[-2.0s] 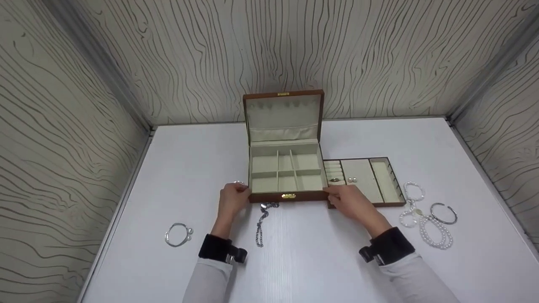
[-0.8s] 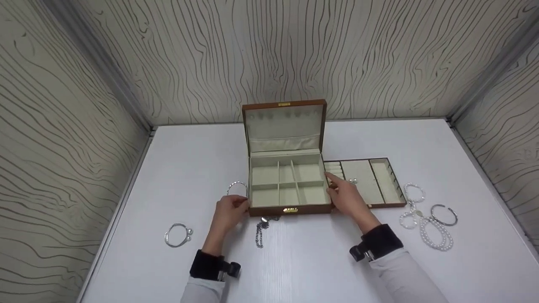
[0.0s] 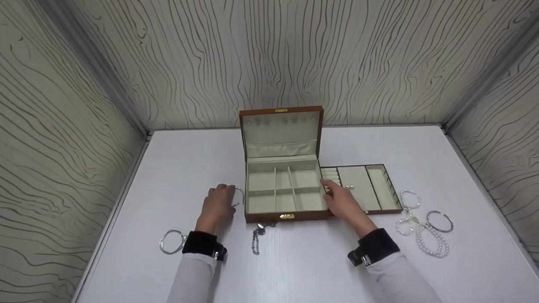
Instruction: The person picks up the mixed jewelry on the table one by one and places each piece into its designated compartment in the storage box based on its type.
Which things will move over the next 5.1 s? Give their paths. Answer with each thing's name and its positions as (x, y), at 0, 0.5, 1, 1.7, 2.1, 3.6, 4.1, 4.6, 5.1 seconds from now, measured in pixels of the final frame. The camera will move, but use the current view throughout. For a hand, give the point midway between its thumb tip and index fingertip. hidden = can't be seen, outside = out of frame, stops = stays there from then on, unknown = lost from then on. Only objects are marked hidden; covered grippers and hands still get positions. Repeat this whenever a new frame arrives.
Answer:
twisted silver bangle: (236, 196) (235, 196) (234, 197) (232, 197) (227, 183) (260, 180) (264, 180) stops
left hand: (240, 205) (239, 205) (238, 207) (231, 202) (225, 188) (266, 180) (266, 180) (262, 184) (263, 187)

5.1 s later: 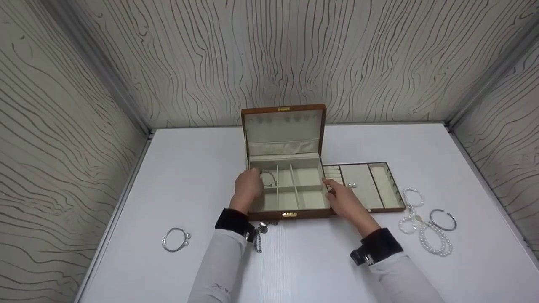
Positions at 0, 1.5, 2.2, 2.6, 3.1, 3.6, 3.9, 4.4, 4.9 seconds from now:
silver bangle with bells: (175, 240) (175, 240) (175, 240) (177, 239) (177, 242) (180, 241) (193, 232) (224, 214) (261, 200)
left hand: (265, 185) (214, 218) (184, 246) (184, 249) (184, 252) (179, 243) (194, 238) (224, 220) (259, 204)

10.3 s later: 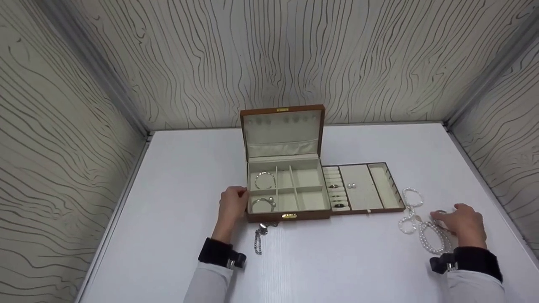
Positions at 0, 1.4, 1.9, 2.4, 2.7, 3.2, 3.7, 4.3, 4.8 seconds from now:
dark silver open bangle: (441, 218) (442, 218) (436, 210) (430, 202) (426, 198) (383, 180) (336, 183) (309, 176) (309, 177)
right hand: (450, 217) (446, 231) unknown

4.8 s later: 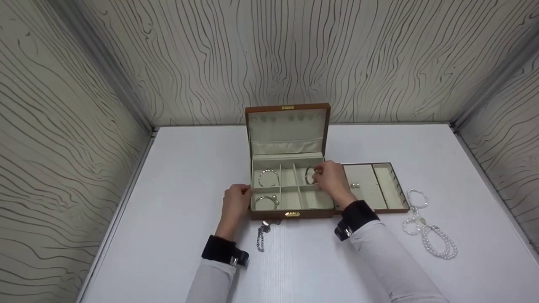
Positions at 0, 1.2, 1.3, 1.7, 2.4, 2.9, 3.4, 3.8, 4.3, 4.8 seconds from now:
single-strand pearl necklace: (415, 212) (415, 212) (415, 212) (415, 212) (415, 212) (415, 212) (415, 205) (416, 201) (418, 194) (416, 171)
right hand: (321, 179) (318, 183) (319, 182) (348, 188) (430, 210) (424, 219) unknown

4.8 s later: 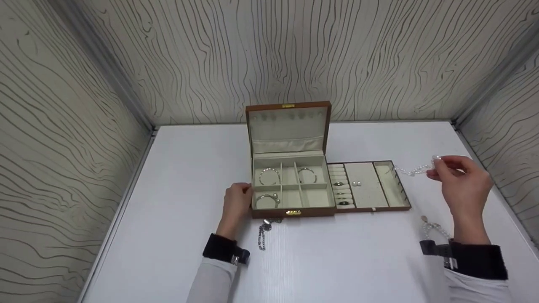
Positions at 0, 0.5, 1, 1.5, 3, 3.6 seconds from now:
single-strand pearl necklace: (418, 169) (385, 165) (341, 179) (320, 191) (314, 194) (314, 195)
right hand: (441, 168) (411, 161) (360, 173) (334, 185) (316, 212) (313, 218)

